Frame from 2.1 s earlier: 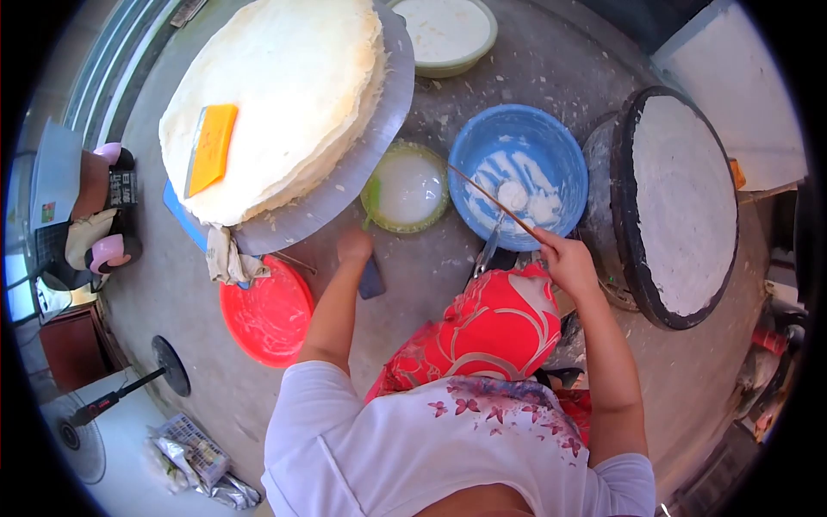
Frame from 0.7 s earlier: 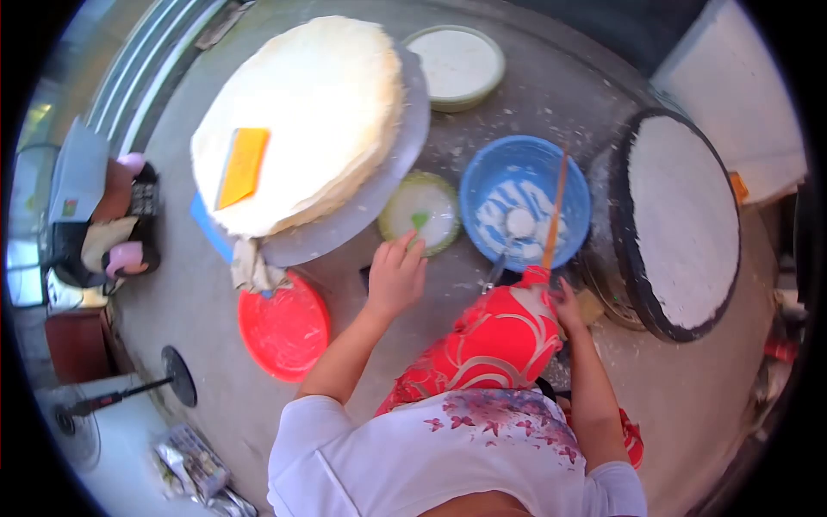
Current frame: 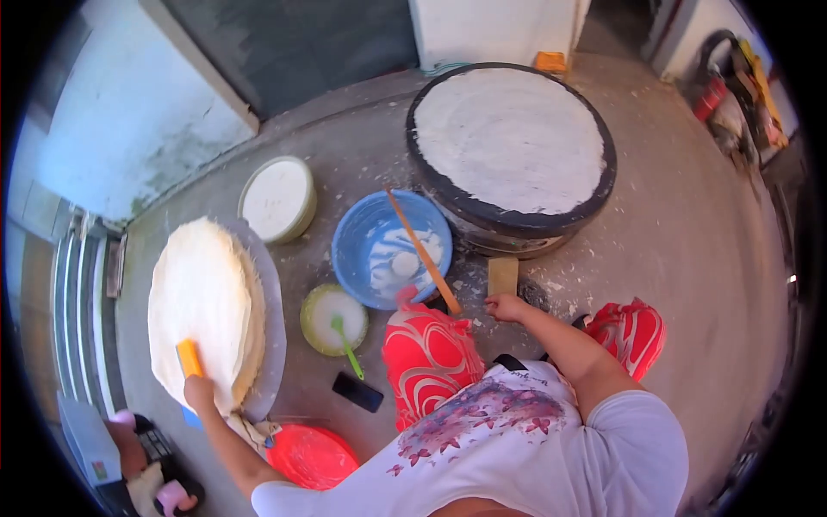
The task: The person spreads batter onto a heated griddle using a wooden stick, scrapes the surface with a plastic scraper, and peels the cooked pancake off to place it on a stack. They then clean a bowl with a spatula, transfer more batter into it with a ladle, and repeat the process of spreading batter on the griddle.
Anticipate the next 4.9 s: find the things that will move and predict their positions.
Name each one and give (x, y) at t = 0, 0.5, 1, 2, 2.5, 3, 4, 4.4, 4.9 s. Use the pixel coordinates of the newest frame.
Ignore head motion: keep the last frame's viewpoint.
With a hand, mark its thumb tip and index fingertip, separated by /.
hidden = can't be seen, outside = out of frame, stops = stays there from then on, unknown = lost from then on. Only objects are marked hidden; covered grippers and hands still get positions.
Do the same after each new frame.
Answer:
orange plastic scraper: (190, 361) (233, 278) (555, 202) (612, 131) (605, 148) (604, 147) (536, 257) (526, 270) (531, 263)
left hand: (199, 374)/(196, 385) (221, 330)/(208, 317) (452, 300)/(447, 264) (476, 291)/(461, 269) (469, 295)/(456, 273) (473, 292)/(458, 272) (462, 256)/(457, 238) (335, 290)/(338, 287) (306, 303)/(309, 300)
right hand: (487, 311)/(485, 300) (452, 296)/(452, 268) (577, 217)/(583, 205) (615, 122)/(626, 127) (616, 147)/(622, 144) (616, 147)/(623, 144) (564, 260)/(562, 241) (553, 268)/(552, 249) (555, 266)/(555, 249)

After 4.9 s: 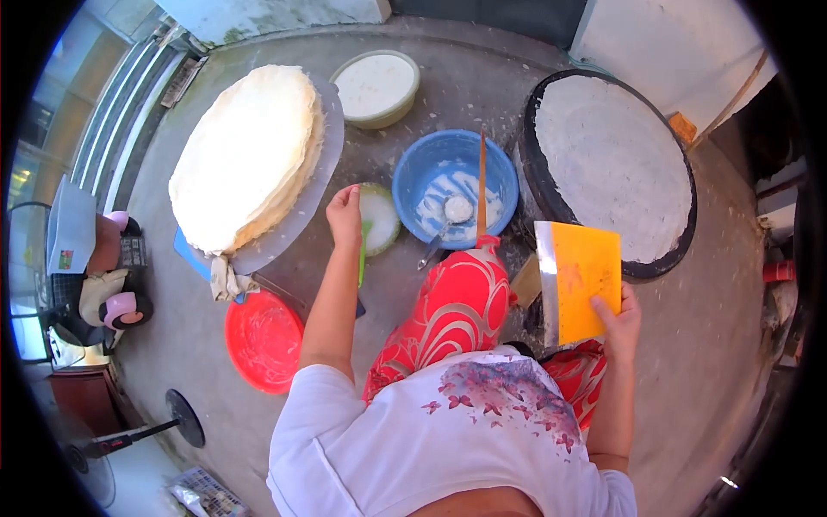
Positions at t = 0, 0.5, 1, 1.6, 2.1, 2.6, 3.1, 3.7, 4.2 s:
orange plastic scraper: (579, 282) (684, 279) (705, 226) (689, 146) (577, 64) (573, 238) (698, 250) (646, 277) (597, 267)
left hand: (356, 190)/(360, 188) (438, 259)/(437, 233) (481, 246)/(475, 217) (518, 207)/(506, 186) (516, 203)/(499, 189) (498, 238)/(487, 216) (477, 264)/(478, 242) (479, 269)/(481, 244) (508, 230)/(515, 200)
right hand: (596, 299)/(604, 284) (687, 285)/(694, 285) (709, 228)/(723, 228) (701, 150)/(707, 141) (593, 65)/(585, 49) (556, 249)/(556, 248) (696, 253)/(704, 254) (646, 284)/(657, 287) (601, 297)/(609, 279)

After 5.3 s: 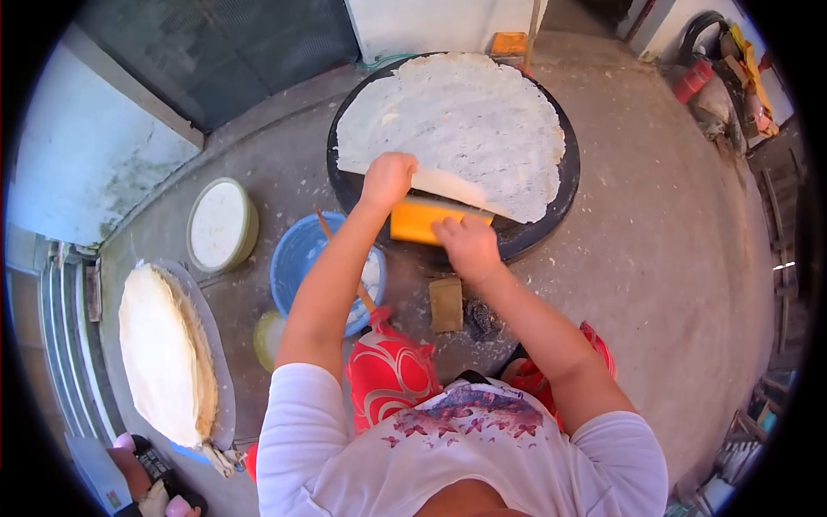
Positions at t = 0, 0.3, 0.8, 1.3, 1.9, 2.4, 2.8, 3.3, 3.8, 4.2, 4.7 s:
orange plastic scraper: (433, 222) (410, 210) (435, 254) (460, 316) (469, 307) (490, 288) (344, 120) (77, 385) (238, 369) (367, 275) (404, 297)
large thin pancake: (455, 133) (455, 122) (449, 129) (452, 104) (443, 177) (373, 155) (239, 191) (61, 297) (165, 357) stops
left hand: (411, 168)/(412, 166) (415, 136)/(416, 133) (409, 188)/(418, 177) (384, 167)/(385, 161) (366, 248)/(345, 242) (273, 140)/(268, 138) (87, 268)/(86, 260) (68, 411)/(63, 405) (187, 446)/(181, 438) (192, 445)/(187, 436) (184, 410)/(177, 400)
right hand: (447, 242)/(441, 231) (427, 221)/(426, 215) (475, 272)/(463, 253) (491, 330)/(484, 314) (499, 325)/(497, 304) (518, 220)/(516, 197) (313, 49)/(326, 5) unknown

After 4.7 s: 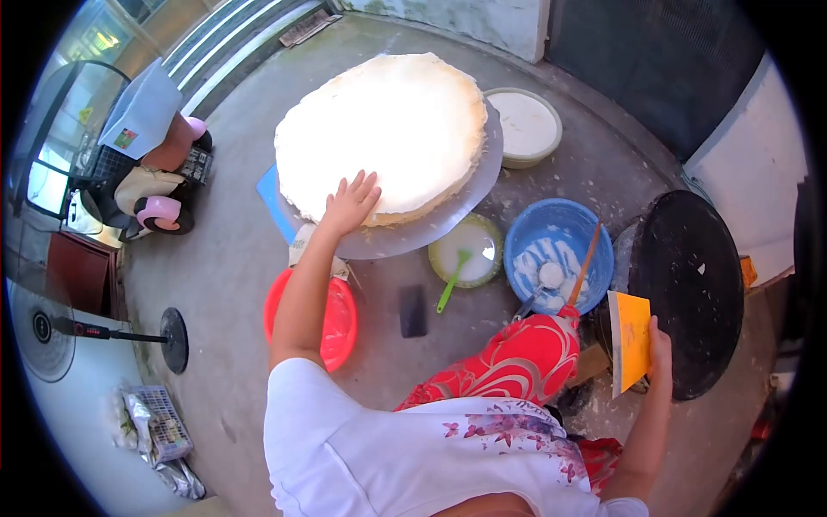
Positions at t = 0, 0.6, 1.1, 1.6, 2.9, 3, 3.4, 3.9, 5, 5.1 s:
orange plastic scraper: (628, 341) (672, 318) (704, 299) (634, 327) (644, 326) (587, 286) (408, 174) (374, 178) stops
left hand: (375, 192)/(371, 175) (379, 184)/(378, 168) (538, 270)/(542, 260) (608, 273)/(614, 283) (531, 361)/(543, 332) (537, 346)/(548, 323) (402, 199)/(409, 203) (358, 187)/(366, 190) (464, 318)/(466, 306) (466, 319)/(469, 307)
right hand: (656, 315)/(640, 330) (686, 323)/(691, 322) (716, 299)/(724, 300) (654, 334)/(666, 324) (650, 359)/(652, 335) (602, 325)/(607, 296) (610, 323)/(621, 299) (628, 389)/(633, 375) (605, 443)/(606, 433) (603, 442)/(603, 431)

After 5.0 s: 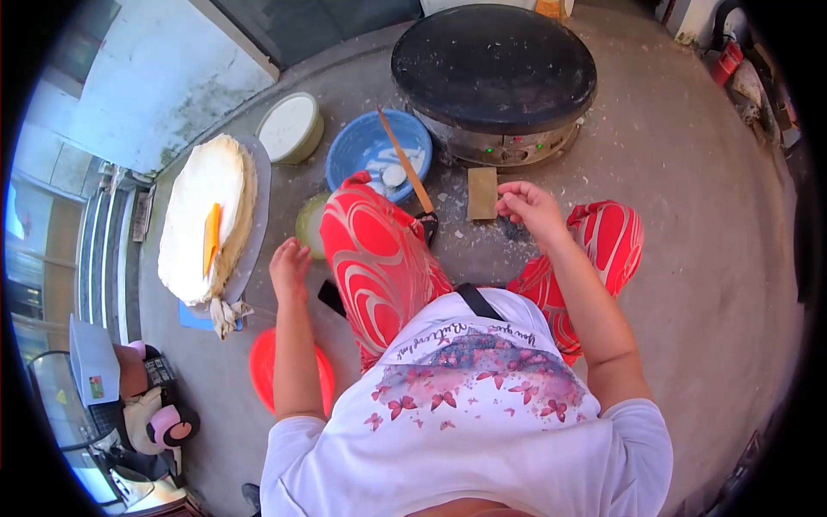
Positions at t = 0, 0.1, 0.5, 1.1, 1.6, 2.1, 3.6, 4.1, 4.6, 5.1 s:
wooden spreading stick: (404, 162) (404, 162) (404, 162) (401, 154) (434, 99) (418, 108) (338, 183) (333, 199) (335, 198) (360, 132)
green spatula: (332, 251) (332, 251) (332, 251) (329, 240) (323, 233) (313, 220) (320, 232) (339, 230) (332, 228) (313, 216)
left hand: (291, 244)/(294, 239) (294, 243)/(296, 238) (309, 237)/(311, 234) (331, 248)/(334, 246) (339, 239)/(343, 237) (337, 230)/(342, 230) (338, 246)/(323, 235) (340, 253)/(344, 258) (338, 258)/(346, 261) (334, 229)/(324, 231)
right hand: (507, 194)/(500, 189) (502, 195)/(495, 191) (453, 192)/(453, 192) (416, 181)/(423, 181) (475, 120)/(466, 105) (454, 135)/(448, 115) (362, 159)/(360, 155) (351, 182)/(351, 181) (363, 179)/(350, 181) (392, 141)/(389, 144)

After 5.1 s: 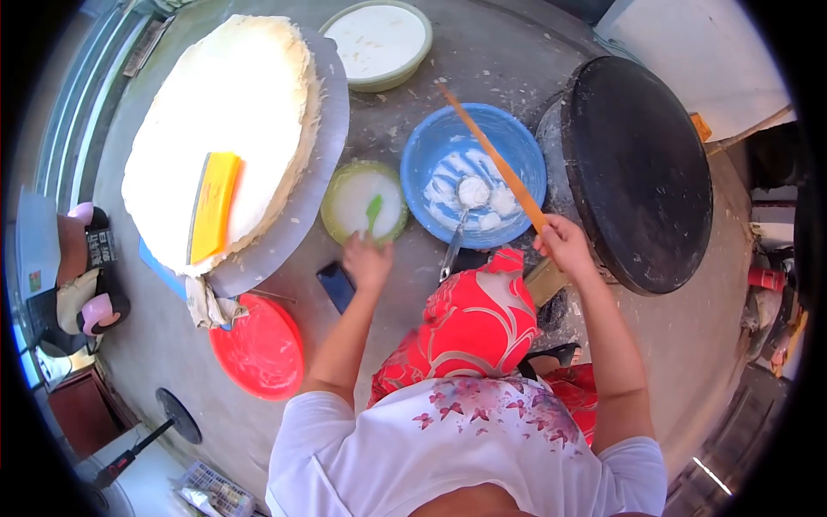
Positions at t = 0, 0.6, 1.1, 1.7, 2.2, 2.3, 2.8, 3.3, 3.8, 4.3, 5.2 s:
wooden spreading stick: (499, 160) (364, 186) (355, 214) stops
green spatula: (372, 220) (370, 237) (370, 237) (484, 141) (481, 206) (477, 204) (479, 205) (487, 207) (511, 211) (531, 204) (517, 199)
metal ladle: (463, 222) (463, 222) (463, 222) (463, 222) (459, 214) (461, 214) (461, 211) (461, 205) (457, 209) (444, 215) (453, 217)
left hand: (387, 241)/(372, 232) (351, 232)/(352, 225) (385, 272)/(379, 274) (439, 236)/(439, 236) (450, 223)/(457, 232) (457, 229)/(461, 235) (457, 235)/(461, 242) (449, 234)/(457, 247) (433, 245)/(442, 248) (425, 258)/(429, 262) (398, 268)/(409, 245)
right hand: (539, 227)/(530, 221) (493, 242)/(488, 235) (492, 240)/(485, 236) (488, 197)/(484, 195) (508, 231)/(502, 219) (500, 228)/(493, 217) (495, 229)/(490, 216) (503, 252)/(505, 230) (536, 253)/(527, 232) (541, 245)/(540, 230) (549, 244)/(545, 228)

